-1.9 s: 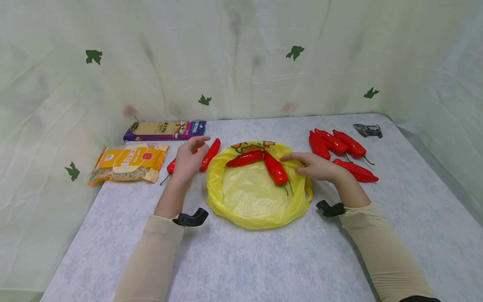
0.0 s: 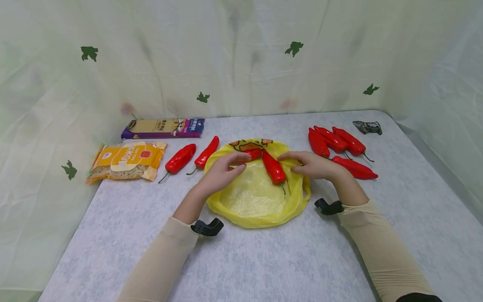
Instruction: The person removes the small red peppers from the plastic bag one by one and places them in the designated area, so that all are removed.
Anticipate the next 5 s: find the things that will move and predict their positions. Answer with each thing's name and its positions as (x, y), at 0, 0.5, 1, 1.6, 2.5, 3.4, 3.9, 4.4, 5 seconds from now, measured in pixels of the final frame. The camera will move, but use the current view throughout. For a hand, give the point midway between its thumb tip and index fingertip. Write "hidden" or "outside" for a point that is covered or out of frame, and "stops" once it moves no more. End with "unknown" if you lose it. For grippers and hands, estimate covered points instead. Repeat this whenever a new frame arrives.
small red pepper: (251, 154) (251, 154) (251, 154) (251, 154) (248, 153) (247, 156) (248, 162) (251, 163) (250, 168)

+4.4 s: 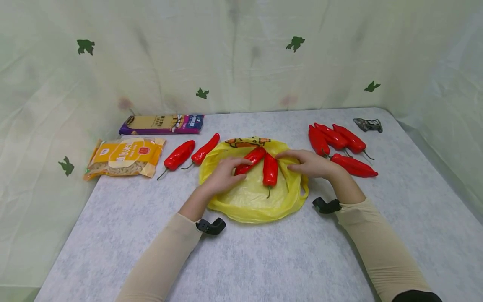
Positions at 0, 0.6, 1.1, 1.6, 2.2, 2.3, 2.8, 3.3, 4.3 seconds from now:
small red pepper: (251, 160) (250, 165) (247, 161) (239, 149) (208, 131) (202, 130) (187, 136) (190, 145) (192, 153)
yellow plastic bag: (254, 182) (254, 183) (255, 182) (258, 179) (263, 175) stops
left hand: (243, 169) (240, 168) (235, 163) (225, 151) (193, 133) (188, 132) (176, 137) (180, 145) (181, 143)
right hand: (274, 164) (274, 164) (275, 164) (280, 158) (286, 154) (286, 154) (286, 155) stops

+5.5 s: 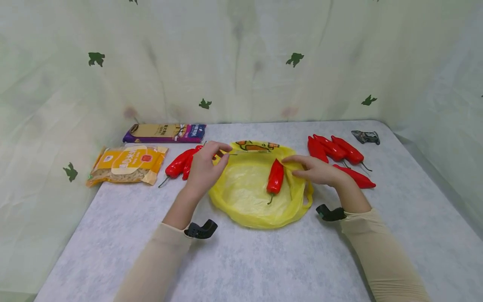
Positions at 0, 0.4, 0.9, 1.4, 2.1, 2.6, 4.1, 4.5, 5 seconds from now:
small red pepper: (275, 177) (275, 177) (274, 180) (273, 180) (267, 180) (262, 179) (234, 172) (220, 174) (204, 171)
left hand: (223, 152) (252, 158) (272, 171) (271, 177) (267, 180) (262, 180) (231, 176) (217, 178) (202, 174)

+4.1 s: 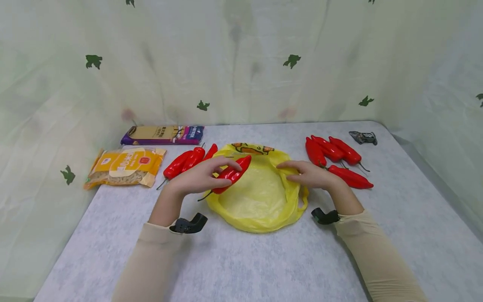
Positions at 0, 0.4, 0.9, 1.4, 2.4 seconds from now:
small red pepper: (232, 174) (218, 176) (202, 173) (190, 183) (193, 189)
left hand: (230, 178) (216, 180) (200, 176) (189, 180) (191, 182)

